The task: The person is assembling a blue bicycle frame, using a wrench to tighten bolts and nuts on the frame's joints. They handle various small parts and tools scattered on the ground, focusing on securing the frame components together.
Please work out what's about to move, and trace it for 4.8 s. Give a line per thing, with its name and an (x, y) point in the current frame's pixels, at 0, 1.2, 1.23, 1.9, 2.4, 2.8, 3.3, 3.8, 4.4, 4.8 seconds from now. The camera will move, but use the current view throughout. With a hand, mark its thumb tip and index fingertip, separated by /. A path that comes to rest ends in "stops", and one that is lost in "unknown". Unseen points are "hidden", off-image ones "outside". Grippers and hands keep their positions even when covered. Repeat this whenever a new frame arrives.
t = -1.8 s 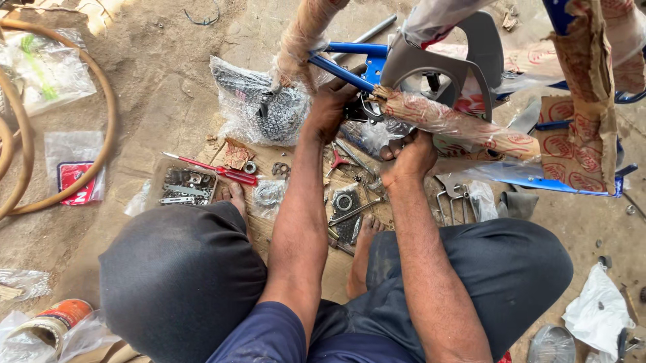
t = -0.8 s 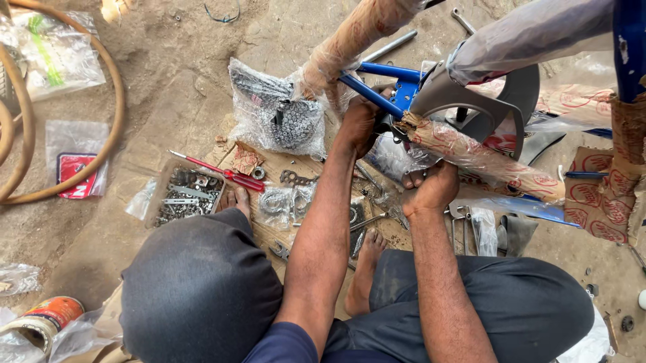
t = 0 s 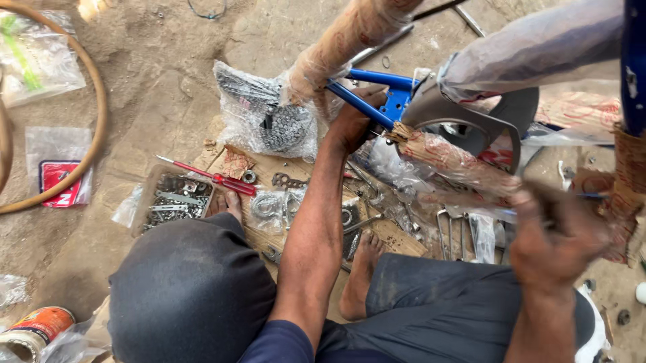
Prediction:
blue bicycle frame in paper wrapping: (449, 161) (456, 141) (456, 140) (458, 152) (463, 147) (463, 158) (465, 162) (460, 158) (459, 152) (460, 147)
grey plastic guard: (472, 116) (476, 102) (477, 101) (477, 109) (481, 105) (476, 114) (474, 121) (472, 119) (477, 114) (477, 114)
left hand: (395, 90)/(398, 102) (395, 85)/(400, 95) (396, 85)/(401, 95) (397, 100)/(409, 89) (397, 89)/(416, 83) (398, 87)/(409, 95) (403, 96)/(407, 108) (401, 92)/(400, 105) (400, 85)/(411, 74) (393, 84)/(399, 66)
right hand: (512, 186)/(513, 178) (492, 129)/(505, 135) (492, 130)/(506, 137) (515, 138)/(514, 145) (531, 117)/(510, 126) (502, 124)/(488, 127) (511, 129)/(491, 120) (514, 126)/(492, 125) (547, 158)/(538, 150) (424, 161)/(418, 166)

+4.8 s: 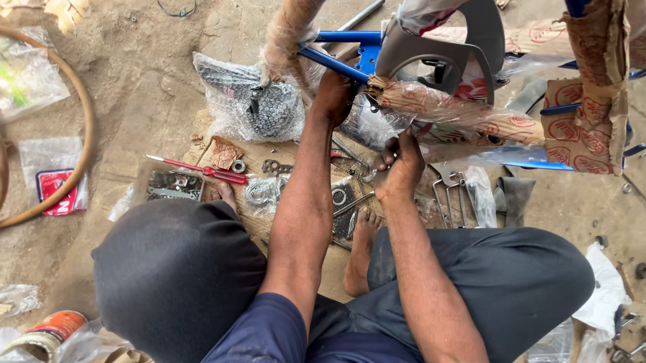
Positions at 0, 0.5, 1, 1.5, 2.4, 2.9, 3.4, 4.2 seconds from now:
blue bicycle frame in paper wrapping: (444, 109) (442, 114) (434, 120) (424, 119) (429, 146) (439, 141) (457, 139) (452, 145)
grey plastic guard: (442, 54) (442, 54) (442, 54) (424, 63) (425, 103) (436, 97) (449, 95) (443, 104)
left hand: (370, 56)/(374, 38) (368, 51)/(379, 57) (336, 92)/(333, 103) (406, 14)/(414, 11) (432, 70)/(442, 66) (449, 76)/(462, 67) (472, 67)/(488, 55) (432, 35)/(419, 45)
right hand: (410, 128)/(406, 136) (413, 121)/(401, 124) (405, 125)/(404, 111) (396, 119)/(392, 107) (387, 147)/(380, 145) (418, 140)/(412, 137) (359, 129)/(359, 132) (362, 120)/(362, 109)

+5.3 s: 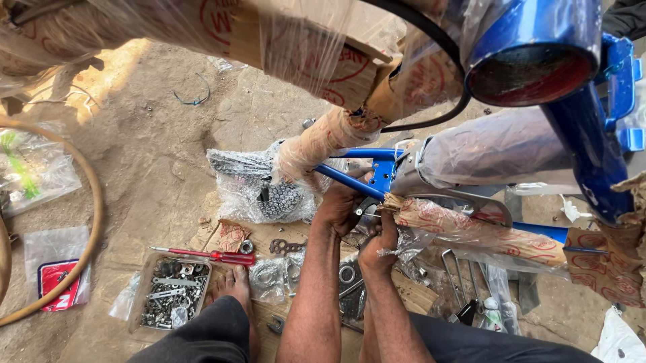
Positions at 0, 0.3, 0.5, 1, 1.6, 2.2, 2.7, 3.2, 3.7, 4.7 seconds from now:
blue bicycle frame in paper wrapping: (466, 230) (464, 230) (458, 231) (453, 217) (461, 216) (460, 219) (462, 224) (465, 224) (462, 219) (438, 202)
grey plastic guard: (452, 198) (452, 198) (452, 198) (448, 184) (450, 183) (452, 182) (450, 191) (451, 190) (449, 183) (430, 154)
left hand: (370, 172)/(380, 168) (369, 170)/(378, 171) (369, 168)/(377, 170) (374, 170)/(380, 169) (372, 165)/(381, 167) (387, 158)/(396, 156) (381, 160)/(390, 156) (402, 153)/(408, 147) (397, 153)/(403, 149) (341, 165)/(350, 159)
right hand: (388, 210)/(380, 214) (384, 215)/(374, 216) (377, 211)/(368, 216) (426, 220)/(437, 197) (429, 215)/(435, 212) (433, 209)/(434, 204) (430, 219)/(432, 199) (431, 220)/(433, 199) (419, 214)/(428, 196) (378, 192)/(372, 198)

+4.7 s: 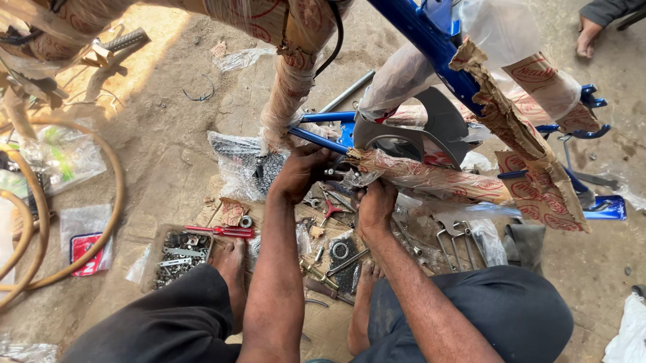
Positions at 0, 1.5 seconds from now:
blue bicycle frame in paper wrapping: (424, 177) (444, 189)
grey plastic guard: (414, 133) (432, 154)
left hand: (330, 147)/(339, 143) (362, 150)/(370, 156)
right hand: (367, 172)/(363, 179) (404, 199)/(419, 174)

